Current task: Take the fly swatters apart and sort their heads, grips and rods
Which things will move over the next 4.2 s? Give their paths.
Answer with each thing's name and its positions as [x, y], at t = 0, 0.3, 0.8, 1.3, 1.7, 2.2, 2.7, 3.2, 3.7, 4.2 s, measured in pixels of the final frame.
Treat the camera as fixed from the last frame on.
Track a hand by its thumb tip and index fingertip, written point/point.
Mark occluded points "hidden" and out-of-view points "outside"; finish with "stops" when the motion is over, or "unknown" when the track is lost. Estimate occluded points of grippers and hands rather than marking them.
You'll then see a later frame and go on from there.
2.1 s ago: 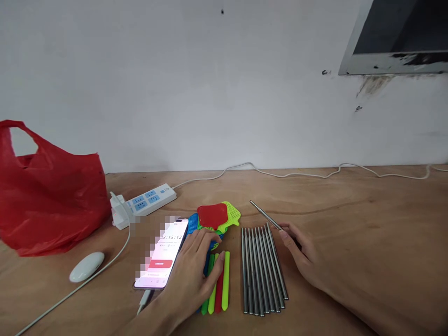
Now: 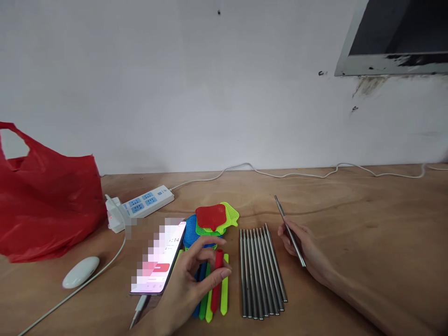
steel telescopic rod: [290, 231] [285, 230] [271, 245] [270, 249] [268, 249] [263, 249] [262, 249] [268, 241] [284, 237] [290, 238]
red swatter grip: [217, 280] [215, 274] [216, 276] [215, 276] [217, 277] [216, 275] [231, 269] [237, 257] [277, 279] [297, 287]
red swatter head: [211, 217] [211, 217] [211, 217] [211, 217] [211, 217] [211, 217] [211, 217] [211, 217] [213, 224] [217, 236]
left hand: [228, 267]/[223, 246] [228, 262]/[231, 261] [234, 268]/[231, 285] [234, 269]/[231, 283] [237, 273]/[229, 292] [234, 269]/[226, 291] [232, 273]/[235, 264] [228, 264]/[231, 258] [221, 254]/[221, 232] [220, 261]/[224, 241]
right hand: [282, 220]/[280, 236] [282, 220]/[280, 228] [279, 231]/[269, 243] [279, 242]/[275, 245] [280, 238]/[273, 241] [279, 237]/[276, 242] [278, 233]/[271, 238] [280, 236]/[269, 237] [285, 220]/[279, 233] [285, 220]/[284, 236]

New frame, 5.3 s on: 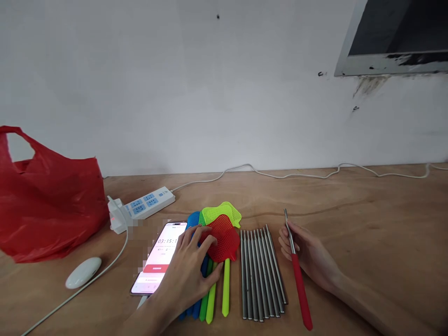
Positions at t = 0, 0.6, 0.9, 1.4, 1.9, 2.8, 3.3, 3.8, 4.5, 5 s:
steel telescopic rod: [291, 241] [300, 246] [290, 278] [287, 289] [288, 287] [290, 281] [291, 281] [294, 282] [294, 285] [299, 239]
red swatter grip: [302, 291] [337, 295] [350, 312] [343, 318] [343, 316] [339, 312] [339, 312] [341, 313] [338, 315] [331, 292]
red swatter head: [221, 239] [224, 241] [226, 243] [230, 246] [228, 243] [230, 240] [231, 243] [231, 244] [232, 248] [269, 201]
left hand: [218, 260]/[218, 247] [224, 262]/[217, 251] [228, 261]/[218, 252] [231, 267]/[220, 254] [212, 240]/[206, 229] [220, 250]/[218, 224] [222, 254]/[216, 227] [219, 246]/[218, 220] [222, 252]/[218, 224] [225, 261]/[229, 269]
right hand: [285, 223]/[286, 239] [283, 225]/[292, 247] [267, 263]/[270, 289] [262, 276]/[254, 289] [262, 273]/[256, 272] [263, 263]/[261, 266] [262, 264]/[261, 266] [265, 266]/[264, 273] [264, 269]/[261, 285] [282, 224]/[284, 224]

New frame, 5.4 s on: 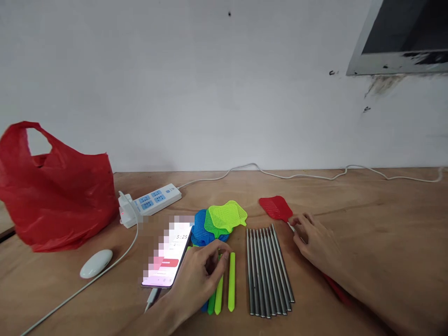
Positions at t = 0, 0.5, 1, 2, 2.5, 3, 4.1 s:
red swatter grip: [336, 287] hidden hidden [343, 298] stops
steel telescopic rod: [283, 262] [283, 262] [294, 260] [281, 239] [281, 239] [277, 240] [272, 251]
lime green swatter grip: [232, 282] [232, 282] [233, 295] [239, 282] [237, 278] [237, 268] [241, 268]
left hand: [228, 254]/[230, 260] [234, 275]/[223, 284] [235, 291]/[224, 299] [231, 295]/[228, 297] [232, 285]/[234, 288] [238, 274]/[240, 271] [236, 277]/[239, 273]
right hand: [297, 232]/[293, 229] [284, 253]/[285, 259] [290, 251]/[284, 248] [297, 220]/[288, 227] [296, 223]/[288, 227] [292, 227]/[287, 228] [284, 244]/[278, 242]

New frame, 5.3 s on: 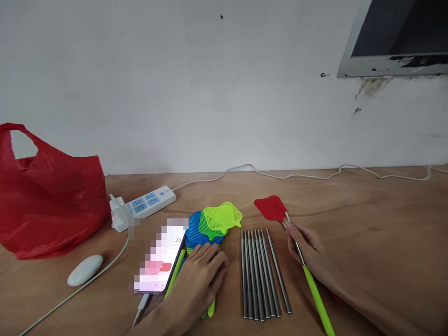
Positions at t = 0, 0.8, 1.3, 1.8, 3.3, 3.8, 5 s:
steel telescopic rod: [299, 250] [284, 246] [281, 249] [281, 250] [273, 281] [277, 268] [283, 260]
lime green swatter grip: [318, 301] [309, 299] [313, 302] [316, 302] [325, 320] [331, 311] [284, 307]
lime green swatter head: [221, 218] [222, 218] [225, 229] [224, 234] [227, 237] [223, 231] [283, 200]
left hand: [221, 263]/[225, 271] [217, 239]/[221, 226] [225, 245]/[223, 230] [227, 253]/[219, 236] [233, 258]/[221, 232] [216, 230]/[217, 216] [213, 228]/[218, 226]
right hand: [286, 224]/[291, 245] [274, 244]/[268, 221] [272, 249]/[265, 230] [272, 246]/[263, 233] [263, 285]/[263, 276] [266, 266]/[268, 263] [279, 235]/[275, 243]

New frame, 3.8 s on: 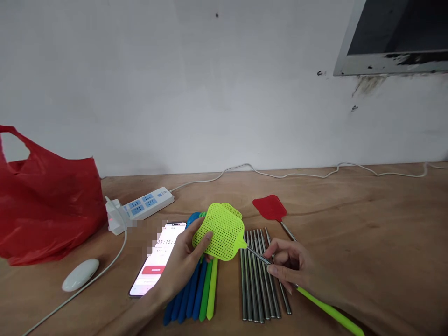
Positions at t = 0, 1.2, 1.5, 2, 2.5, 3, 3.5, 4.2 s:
steel telescopic rod: [276, 268] [281, 260] [267, 249] [250, 254] [247, 267] [257, 262] [255, 267] [250, 283]
lime green swatter grip: [330, 311] [283, 308] [240, 285] [223, 276] [220, 278] [222, 274] [205, 280] [221, 289]
lime green swatter head: [221, 231] [281, 200] [300, 208] [289, 222] [292, 224] [311, 223] [322, 233] [313, 256]
left hand: [214, 231]/[214, 217] [210, 229]/[216, 227] [233, 263]/[233, 273] [240, 270]/[237, 287] [229, 280]/[231, 286] [231, 276]/[225, 285] [209, 285]/[206, 294] [222, 291]/[225, 299]
right hand: [264, 266]/[267, 263] [277, 235]/[273, 243] [278, 233]/[269, 237] [261, 275]/[251, 283] [264, 260]/[268, 259] [286, 248]/[283, 258] [303, 253]/[295, 263] [275, 273]/[273, 285]

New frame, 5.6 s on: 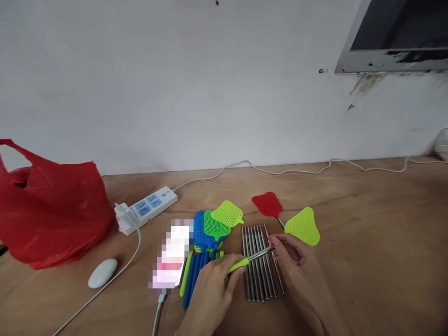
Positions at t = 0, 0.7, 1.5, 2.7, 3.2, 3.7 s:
lime green swatter grip: [235, 266] [229, 271] [245, 275] [312, 283] stops
lime green swatter head: [302, 228] [308, 235] [299, 218] [268, 207] stops
lime green swatter grip: [222, 256] [222, 256] [222, 256] [222, 256] [229, 265] [232, 266]
left hand: [242, 267]/[249, 264] [235, 274]/[240, 264] [254, 270]/[259, 273] [222, 269]/[217, 276] [226, 270]/[221, 277] [227, 268]/[224, 278]
right hand: [273, 241]/[267, 241] [309, 225]/[301, 225] [275, 242]/[267, 237] [257, 221]/[259, 222] [243, 220]/[242, 216] [267, 230]/[270, 235]

